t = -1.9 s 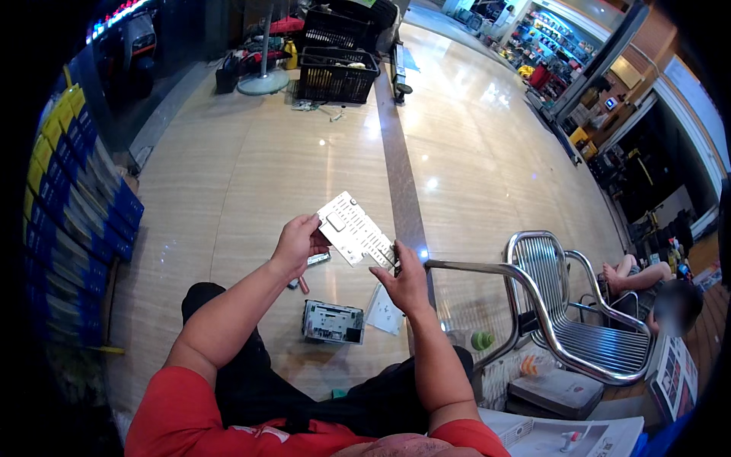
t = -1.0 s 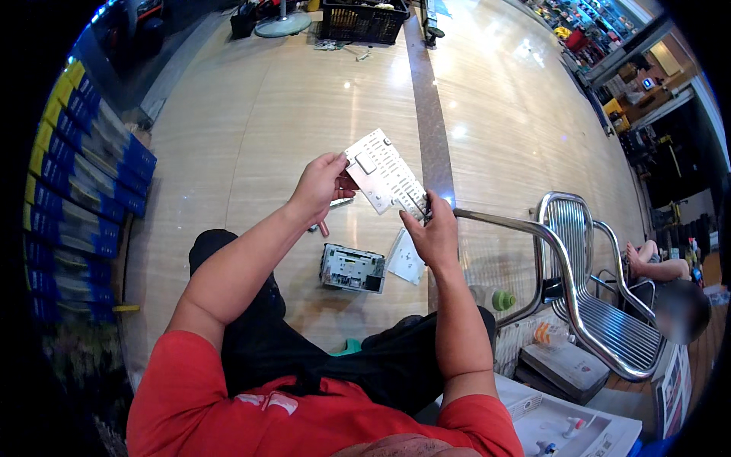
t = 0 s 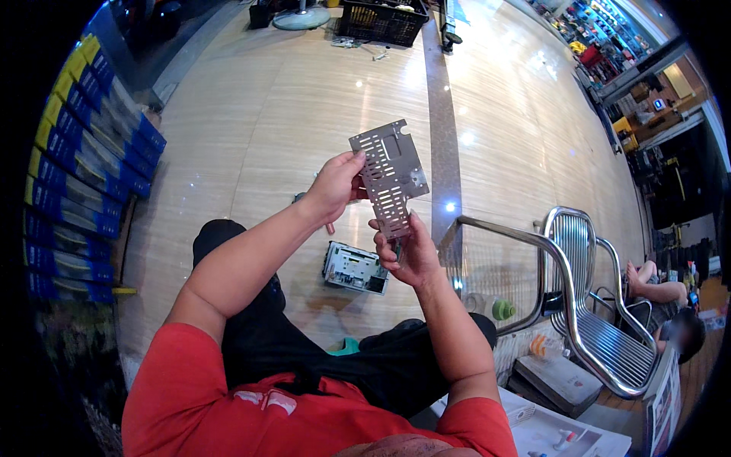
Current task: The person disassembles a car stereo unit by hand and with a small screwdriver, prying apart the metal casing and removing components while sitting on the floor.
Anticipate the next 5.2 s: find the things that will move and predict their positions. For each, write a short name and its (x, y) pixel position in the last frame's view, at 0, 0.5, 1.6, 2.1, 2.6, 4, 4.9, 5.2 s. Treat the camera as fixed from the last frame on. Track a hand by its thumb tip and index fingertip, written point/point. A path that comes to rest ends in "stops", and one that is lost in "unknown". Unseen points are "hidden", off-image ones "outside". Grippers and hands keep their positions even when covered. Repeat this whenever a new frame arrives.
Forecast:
perforated metal plate: (389, 171) (374, 165) (373, 165) (375, 170) (379, 177) (367, 177) (375, 201) (375, 203)
small black-handled screwdriver: (399, 247) (411, 225) (408, 228) (406, 224) hidden (412, 218) (416, 211) (419, 209)
left hand: (360, 152)/(376, 159) (350, 146)/(364, 154) (353, 147)/(364, 155) (353, 152)/(366, 159) (359, 161)/(371, 167) (343, 139)/(389, 153) (357, 154)/(400, 185) (359, 155)/(401, 186)
right hand: (411, 209)/(371, 222) (418, 205)/(392, 216) (392, 224)/(407, 210) (386, 224)/(408, 207) (372, 231)/(397, 215) (402, 225)/(411, 213) (415, 218)/(417, 204) (418, 216)/(421, 203)

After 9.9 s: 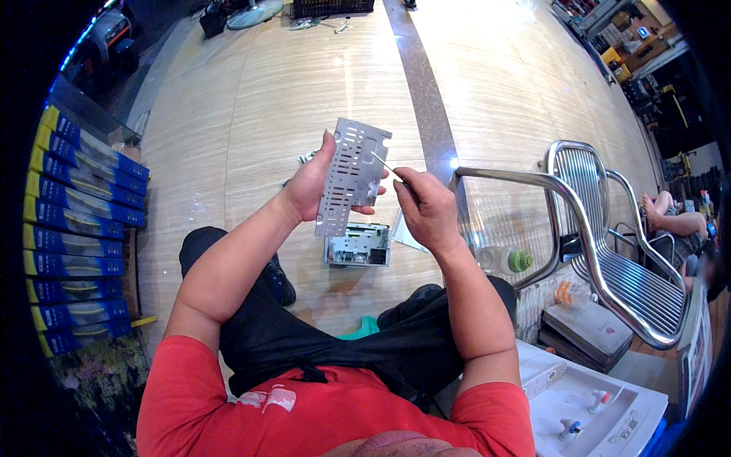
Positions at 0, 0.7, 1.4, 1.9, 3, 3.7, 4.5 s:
perforated metal plate: (353, 171) (350, 168) (344, 163) (346, 165) (361, 180) (373, 168) (376, 176)
small black-handled screwdriver: (399, 177) (401, 169) (404, 176) (399, 179) (413, 169) (412, 167) (406, 176)
left hand: (325, 128)/(380, 147) (321, 126)/(378, 144) (309, 119)/(368, 129) (310, 119)/(371, 131) (335, 136)/(387, 157) (382, 195)/(376, 150) (383, 206)/(377, 146)
right hand: (398, 184)/(398, 171) (401, 181)/(403, 167) (399, 182)/(403, 171) (396, 186)/(400, 175) (407, 176)/(412, 166) (408, 175)/(412, 166) (404, 185)/(406, 176)

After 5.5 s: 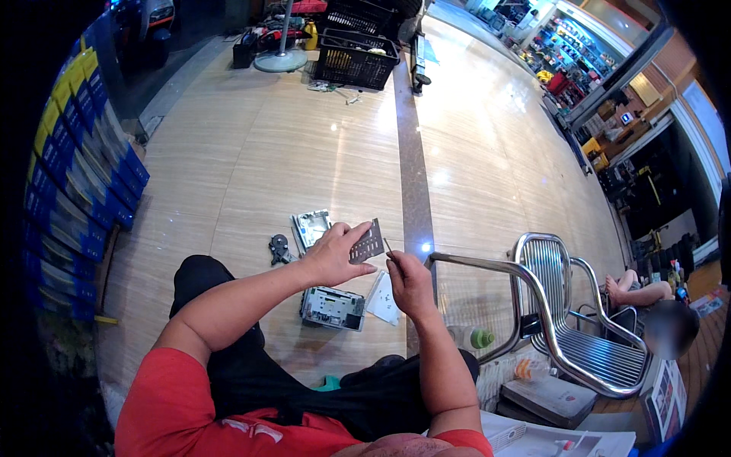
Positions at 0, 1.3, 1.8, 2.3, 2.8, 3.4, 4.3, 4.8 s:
perforated metal plate: (367, 243) (369, 242) (356, 253) (356, 249) (355, 250) (354, 248) (350, 243) (342, 231)
small black-handled screwdriver: (392, 252) (387, 257) (389, 250) (392, 253) (398, 249) (395, 257) (390, 258) (380, 263)
left hand: (370, 271)/(365, 222) (375, 270)/(370, 225) (377, 247)/(377, 236) (355, 220)/(382, 236) (347, 208)/(383, 230) (343, 203)/(382, 225) (336, 196)/(375, 213) (324, 187)/(362, 203)

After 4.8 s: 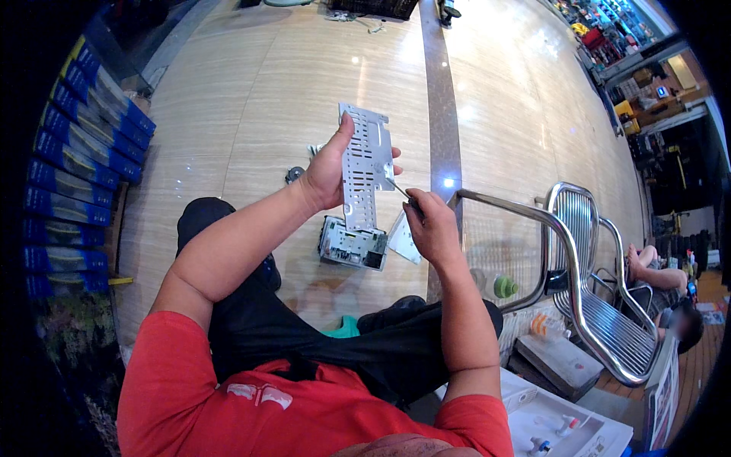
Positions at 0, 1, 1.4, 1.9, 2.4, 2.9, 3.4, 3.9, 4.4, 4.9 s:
perforated metal plate: (365, 160) (375, 178) (375, 179) (376, 178) (374, 179) (376, 178) (375, 177) (372, 175) (370, 178) (377, 195)
small black-handled screwdriver: (408, 198) (418, 192) (417, 195) (415, 191) (413, 193) (414, 194) (422, 193) (424, 192) (423, 190) (407, 202)
left hand: (344, 110)/(389, 129) (366, 128)/(403, 148) (368, 131)/(406, 151) (366, 130)/(406, 151) (366, 132)/(406, 152) (368, 133)/(405, 153) (366, 132)/(403, 152) (369, 136)/(402, 154) (373, 135)/(387, 154) (401, 163)/(399, 155)
right hand: (408, 206)/(410, 192) (413, 200)/(418, 184) (414, 200)/(418, 186) (411, 201)/(416, 188) (410, 202)/(415, 186) (412, 202)/(416, 189) (418, 199)/(425, 188) (421, 199)/(425, 186) (418, 199)/(423, 186) (403, 207)/(405, 196)

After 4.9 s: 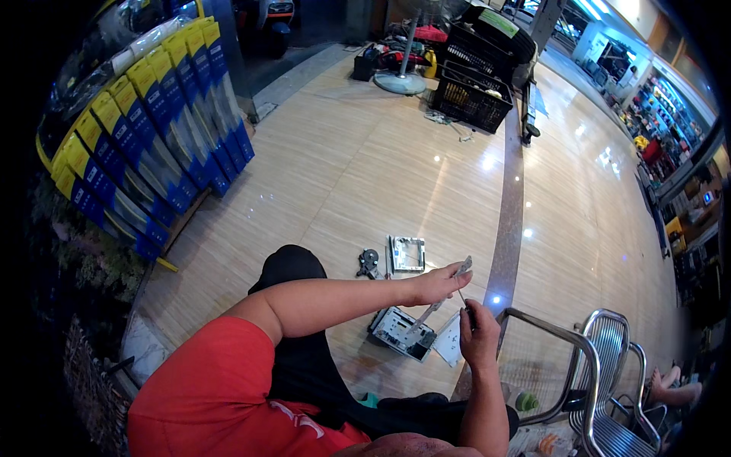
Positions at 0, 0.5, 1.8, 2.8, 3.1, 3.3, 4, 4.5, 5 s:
perforated metal plate: (443, 296) (443, 285) (440, 273) (470, 266) (457, 266) (453, 267) (454, 279) (462, 283) (459, 284)
small black-handled screwdriver: (467, 307) (483, 301) (453, 323) (503, 302) (480, 321) (480, 318) (478, 307) (466, 306) (469, 308)
left hand: (472, 274)/(469, 267) (468, 269)/(464, 259) (448, 238)/(443, 248) (459, 255)/(443, 241) (461, 247)/(443, 233) (466, 254)/(442, 232) (459, 301)/(455, 242) (449, 309)/(465, 258) (439, 303)/(462, 262)
right hand: (463, 311)/(467, 302) (477, 308)/(482, 299) (441, 320)/(450, 310) (492, 306)/(488, 308) (469, 313)/(474, 309) (455, 317)/(463, 309) (473, 311)/(476, 304) (461, 315)/(466, 306) (467, 315)/(470, 307)

